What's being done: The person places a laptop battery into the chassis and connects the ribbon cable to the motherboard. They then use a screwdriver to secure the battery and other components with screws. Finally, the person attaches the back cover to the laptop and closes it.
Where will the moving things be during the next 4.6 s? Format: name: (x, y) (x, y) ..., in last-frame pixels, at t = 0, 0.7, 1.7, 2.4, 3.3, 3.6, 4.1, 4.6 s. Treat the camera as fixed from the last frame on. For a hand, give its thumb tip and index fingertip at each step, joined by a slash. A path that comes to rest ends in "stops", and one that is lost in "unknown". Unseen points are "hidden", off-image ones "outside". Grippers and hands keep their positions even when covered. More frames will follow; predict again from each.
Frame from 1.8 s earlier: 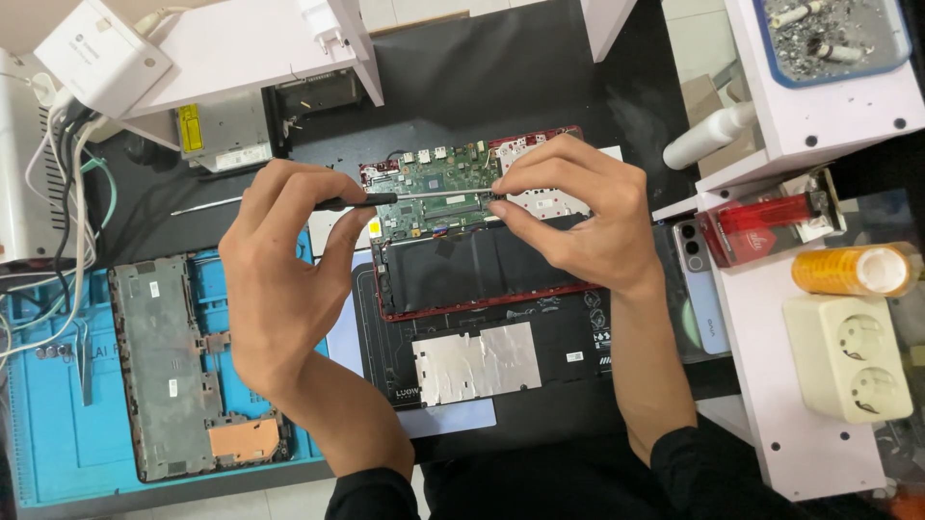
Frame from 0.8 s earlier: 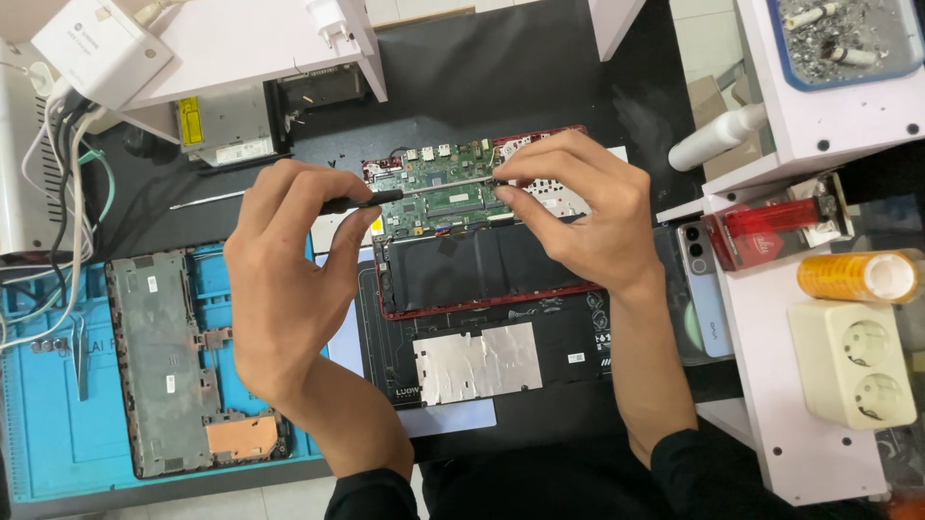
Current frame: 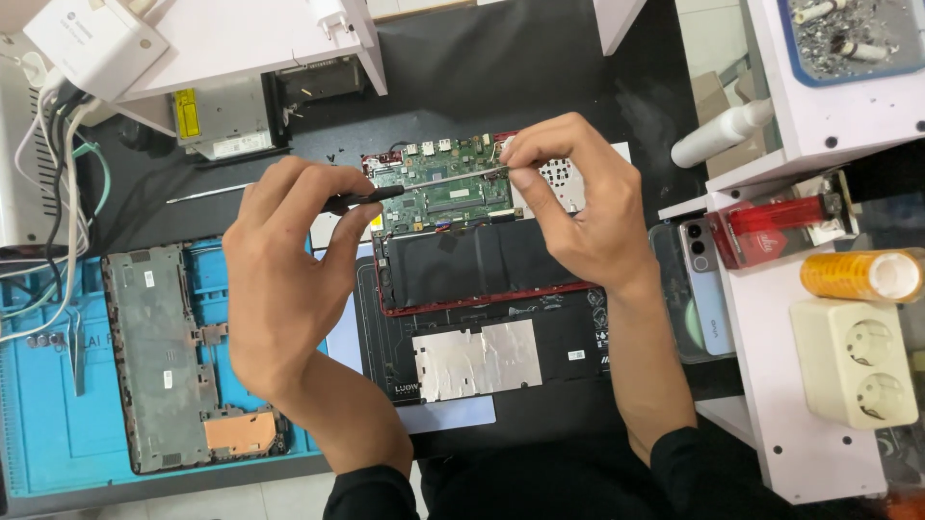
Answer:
black-handled screwdriver: (389, 192) (320, 217) (339, 229) (329, 234) (311, 227) (322, 224) (327, 225) hidden
left hand: (373, 206)/(359, 188) (305, 234)/(287, 213) (315, 239)/(304, 219) (303, 234)/(291, 223) (319, 212)/(293, 208) (329, 204)/(304, 202) (341, 206)/(316, 222) (344, 241)/(318, 247)
right hand: (513, 166)/(523, 161) (505, 165)/(510, 162) (482, 199)/(492, 185) (465, 205)/(472, 192) (413, 287)/(395, 238) (414, 296)/(388, 246) stops

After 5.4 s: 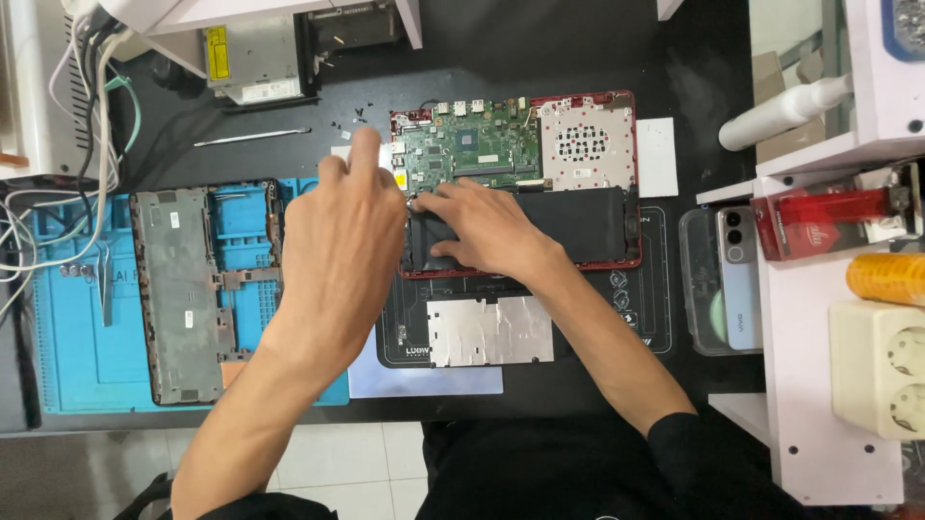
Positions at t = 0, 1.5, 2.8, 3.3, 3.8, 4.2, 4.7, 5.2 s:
black-handled screwdriver: hidden (419, 148) (515, 128) (521, 137) (531, 138) (539, 134) (540, 128) (537, 123)
left hand: (366, 211)/(357, 204) (391, 142)/(378, 145) (486, 127)/(480, 108) (487, 133)/(484, 117) (496, 135)/(491, 114) (508, 132)/(499, 119) (504, 126)/(498, 110) (501, 115)/(486, 113)
right hand: (437, 258)/(420, 207) (511, 187)/(501, 135) (650, 157)/(663, 124) (660, 156)/(668, 136) (665, 157)/(675, 135) (677, 146)/(682, 126) (741, 107)/(748, 107) (740, 113)/(746, 102)

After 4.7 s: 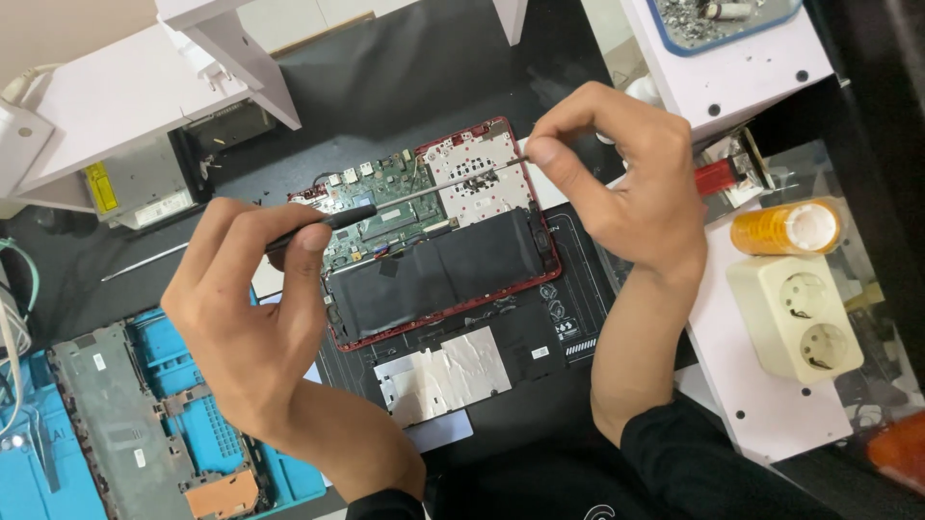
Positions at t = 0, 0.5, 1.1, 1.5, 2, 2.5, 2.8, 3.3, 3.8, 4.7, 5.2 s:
black-handled screwdriver: (358, 214) (354, 211) (356, 207) (380, 207) (484, 207) (502, 207) hidden hidden hidden hidden (471, 179)
left hand: (324, 221)/(307, 214) (316, 215)/(297, 219) (318, 216)/(299, 208) (356, 224)/(334, 202) (478, 208)/(462, 206) (500, 218)/(497, 202) (509, 212)/(482, 210) (528, 212)/(533, 199) (501, 205)/(496, 200) (530, 215)/(538, 196) (463, 187)/(448, 181)
right hand: (542, 141)/(548, 139) (542, 146)/(544, 135) (540, 145)/(542, 133) (521, 161)/(518, 141) (530, 159)/(525, 116) (530, 163)/(527, 120) (533, 155)/(527, 118) (570, 123)/(541, 103) (571, 123)/(542, 101) (575, 121)/(545, 97) (563, 139)/(541, 105)

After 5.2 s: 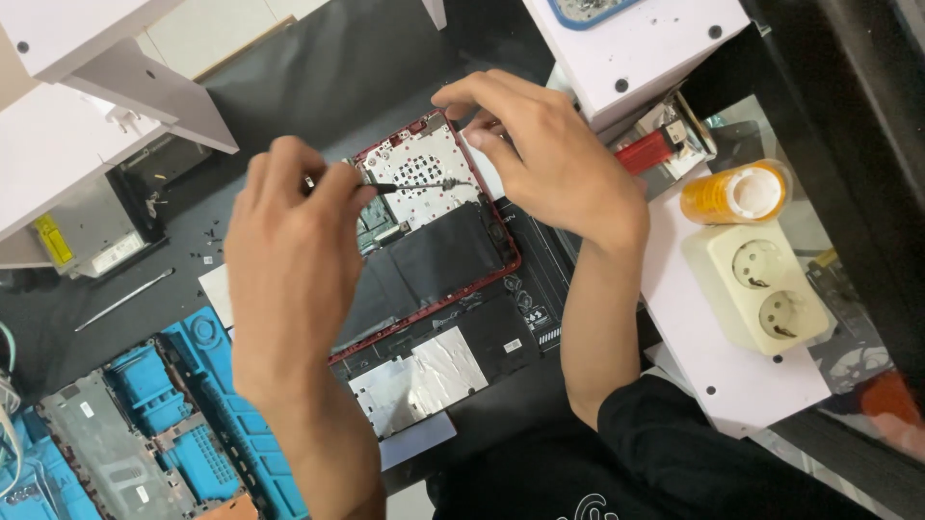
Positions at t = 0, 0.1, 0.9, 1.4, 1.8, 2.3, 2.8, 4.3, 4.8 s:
black-handled screwdriver: (382, 189) (343, 190) (297, 212) (297, 213) (288, 212) (292, 212) (290, 217) (264, 215) (261, 230)
left hand: (374, 199)/(356, 195) (322, 199)/(305, 205) (263, 218)/(253, 221) (270, 226)/(249, 221) (262, 226)/(238, 219) (267, 225)/(242, 219) (268, 234)/(239, 227) (228, 228)/(223, 246) (219, 243)/(213, 257)
right hand: (477, 129)/(444, 96) (474, 139)/(441, 105) (444, 173)/(438, 154) (425, 193)/(428, 160) (415, 195)/(414, 162) (409, 183)/(409, 168) (407, 177)/(403, 164) (418, 122)/(423, 118) (422, 128)/(447, 124)

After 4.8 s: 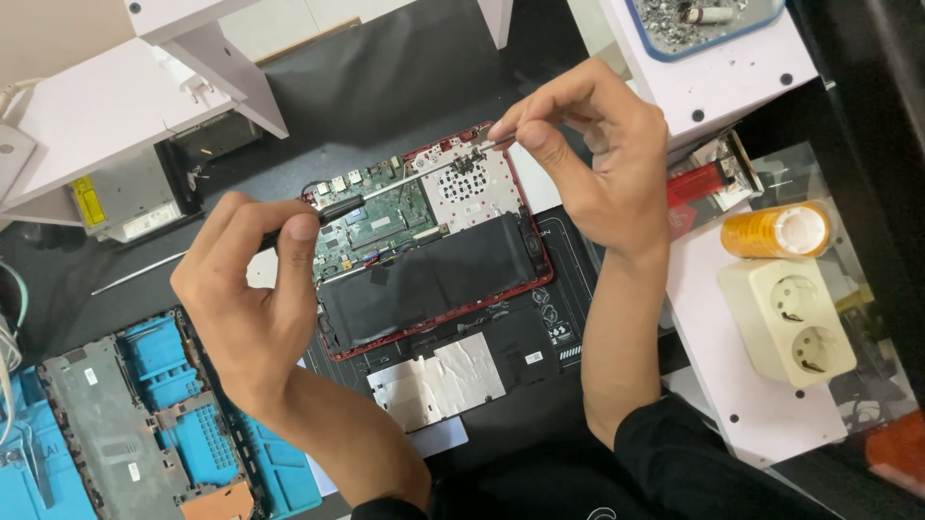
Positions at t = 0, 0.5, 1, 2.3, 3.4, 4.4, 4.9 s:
black-handled screwdriver: (347, 205) (343, 205) (341, 205) (338, 202) (449, 219) (466, 213) hidden
left hand: (308, 212)/(299, 225) (302, 211)/(297, 224) (304, 209)/(295, 222) (309, 207)/(286, 203) (443, 224)/(428, 219) (493, 219)/(463, 234) (507, 230)/(503, 210)
right hand: (518, 128)/(538, 129) (521, 128)/(532, 115) (522, 126)/(533, 122) (518, 129)/(526, 124) (523, 137)/(542, 59) (534, 126)/(532, 83) (600, 112)/(542, 85)

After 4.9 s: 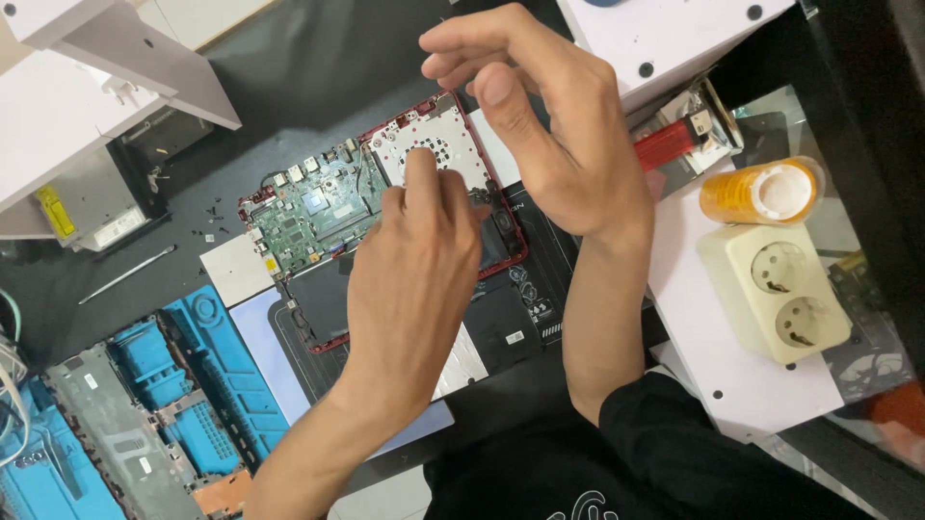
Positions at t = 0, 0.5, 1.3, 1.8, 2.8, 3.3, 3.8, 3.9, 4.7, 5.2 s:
laptop back cover: (156, 423) (156, 423) (156, 423) (156, 423) (156, 423) (156, 423) (156, 423) (156, 423) (171, 408) (152, 411)
left hand: (451, 218)/(443, 196) (467, 201)/(458, 194) (475, 181)/(464, 177) (494, 213)/(486, 206) (476, 197)/(457, 200) (432, 209)/(421, 194) (235, 425)/(235, 427) (239, 432)/(241, 434) (223, 457)/(202, 459) outside
right hand: (497, 87)/(447, 52) (581, 85)/(461, 38) (646, 105)/(470, 14) (642, 95)/(473, 34) (637, 116)/(475, 54) (626, 129)/(463, 63) (500, 171)/(410, 110) (486, 169)/(409, 111) (234, 240)/(248, 203) (258, 224)/(269, 197)

